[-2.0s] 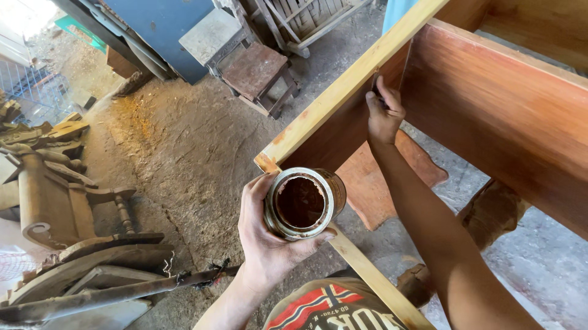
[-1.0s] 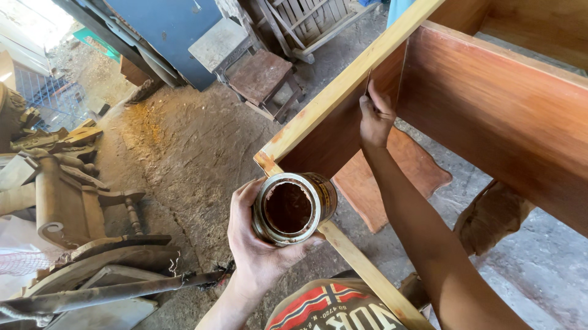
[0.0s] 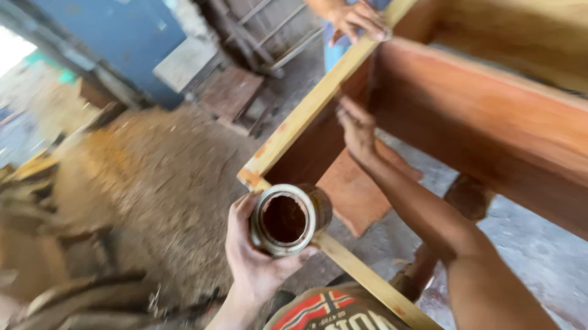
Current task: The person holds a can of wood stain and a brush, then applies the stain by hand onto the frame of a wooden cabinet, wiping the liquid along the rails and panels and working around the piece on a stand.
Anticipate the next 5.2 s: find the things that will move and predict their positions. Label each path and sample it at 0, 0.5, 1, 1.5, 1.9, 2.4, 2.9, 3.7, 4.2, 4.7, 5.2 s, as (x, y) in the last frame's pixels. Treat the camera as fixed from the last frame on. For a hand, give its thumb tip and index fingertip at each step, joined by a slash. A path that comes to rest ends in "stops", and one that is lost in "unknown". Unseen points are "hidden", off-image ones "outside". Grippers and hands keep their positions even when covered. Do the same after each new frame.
small tin can with yellow and dark label: (289, 218) (329, 243) outside outside outside outside outside outside outside outside hidden
small dark-handled applicator knife: (340, 97) (432, 240) outside outside outside outside outside outside outside outside hidden
left hand: (314, 251)/(258, 200) (317, 259)/(315, 179) outside outside outside outside outside outside outside outside outside
right hand: (341, 112)/(342, 96) (444, 269)/(443, 248) outside outside outside outside outside outside outside outside unknown

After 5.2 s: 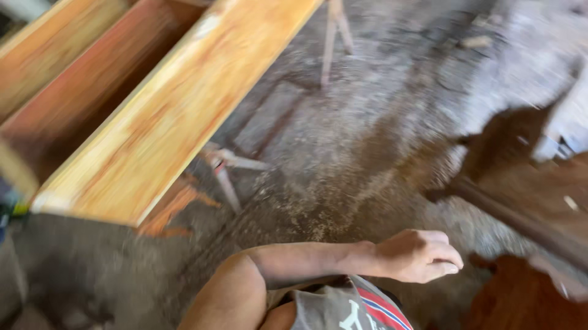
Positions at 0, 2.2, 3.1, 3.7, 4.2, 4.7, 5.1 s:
folded piece of sandpaper: hidden hidden (150, 155) (140, 92) (146, 86) (143, 80) (137, 147)
left hand: (455, 276)/(454, 263) (134, 174)/(119, 174) (148, 157)/(136, 149) (95, 135)/(72, 136) (96, 139)/(81, 146) (88, 137)/(76, 143) (95, 138)/(79, 142)

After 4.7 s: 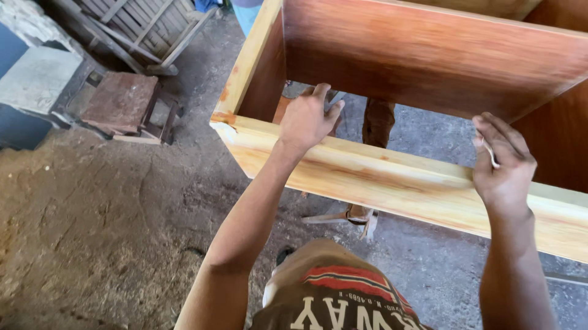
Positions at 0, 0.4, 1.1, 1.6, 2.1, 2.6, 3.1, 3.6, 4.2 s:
folded piece of sandpaper: (489, 151) (355, 176) (473, 204) (519, 206) (524, 200) (475, 190) (404, 179) (368, 177) (426, 190)
left hand: (343, 104)/(328, 89) (345, 113)/(331, 93) (348, 119)/(334, 101) (348, 118)/(334, 99) (346, 121)/(335, 102) (345, 121)/(336, 102) (348, 127)/(338, 106) (349, 126)/(337, 111) (349, 129)/(333, 113)
right hand: (481, 146)/(481, 133) (372, 187)/(361, 166) (474, 200)/(468, 177) (506, 192)/(495, 183) (517, 181)/(521, 175) (476, 189)/(464, 176) (415, 184)/(418, 167) (374, 179)/(373, 165) (421, 183)/(409, 170)

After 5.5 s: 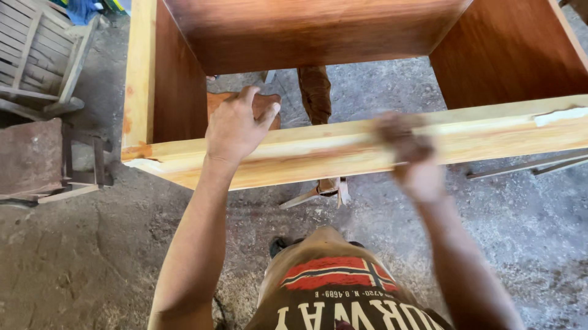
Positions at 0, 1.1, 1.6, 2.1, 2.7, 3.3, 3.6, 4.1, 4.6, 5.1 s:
folded piece of sandpaper: (395, 142) (521, 216) outside outside (564, 141) (544, 123) (462, 112) (345, 122) (335, 124) (311, 124)
left hand: (275, 108)/(258, 92) (244, 107)/(219, 91) (340, 102)/(308, 83) (464, 96)/(439, 66) (478, 110)/(456, 69) (531, 132)/(548, 96) (466, 118)/(479, 87) (344, 139)/(346, 124) (342, 145)/(340, 136) (311, 131)/(311, 106)
right hand: (402, 147)/(386, 126) (531, 218)/(529, 198) outside (579, 185)/(578, 175) (551, 138)/(553, 123) (552, 133)/(542, 113) (543, 73)/(548, 55) (443, 146)/(433, 91) (403, 133)/(416, 104) (405, 133)/(438, 110)

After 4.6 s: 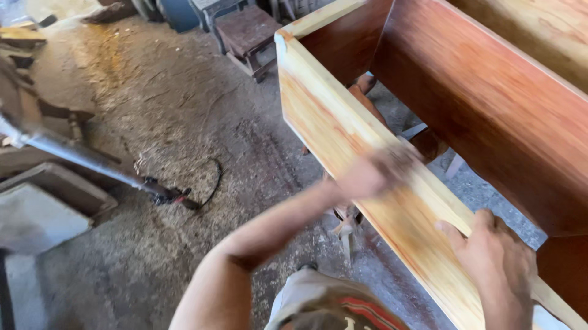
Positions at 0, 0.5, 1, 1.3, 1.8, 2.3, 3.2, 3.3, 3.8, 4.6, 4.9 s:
folded piece of sandpaper: (404, 156) (390, 137) (336, 79) (399, 146) (338, 89) (335, 89) (344, 91) stops
left hand: (392, 175)/(398, 166) (385, 142)/(403, 127) (352, 91)/(353, 93) (382, 155)/(393, 139) (346, 108)/(355, 108) (340, 103)/(347, 88) (348, 105)/(346, 88) stops
right hand: (443, 225)/(482, 225) (447, 230)/(494, 248) (451, 236)/(495, 252) (450, 233)/(494, 250) (452, 232)/(497, 251) (450, 234)/(495, 250) (453, 231)/(496, 251) (452, 230)/(498, 250) (456, 230)/(501, 248) (459, 231)/(503, 255) (460, 232)/(501, 255)

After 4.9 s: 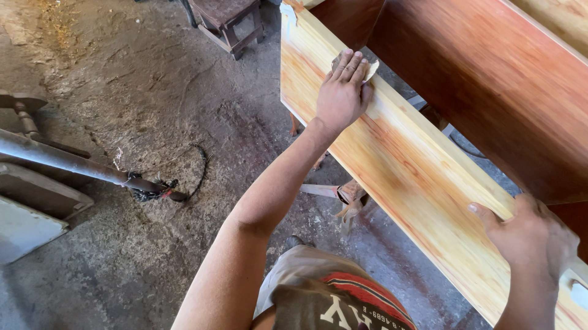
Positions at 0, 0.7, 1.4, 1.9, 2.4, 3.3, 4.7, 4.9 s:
folded piece of sandpaper: (361, 69) (364, 68) (369, 109) (347, 87) (387, 118) (331, 73) (337, 86) (296, 46)
left hand: (363, 84)/(362, 61) (369, 88)/(370, 64) (379, 110)/(366, 94) (364, 103)/(352, 88) (386, 111)/(370, 96) (338, 79)/(330, 68) (339, 76)/(326, 62) (314, 59)/(304, 50)
right hand: (476, 208)/(519, 228) (470, 202)/(515, 205) (453, 191)/(489, 185) (450, 187)/(489, 182) (449, 186)/(486, 180) (453, 192)/(487, 189) (466, 201)/(497, 194) (469, 202)/(498, 191)

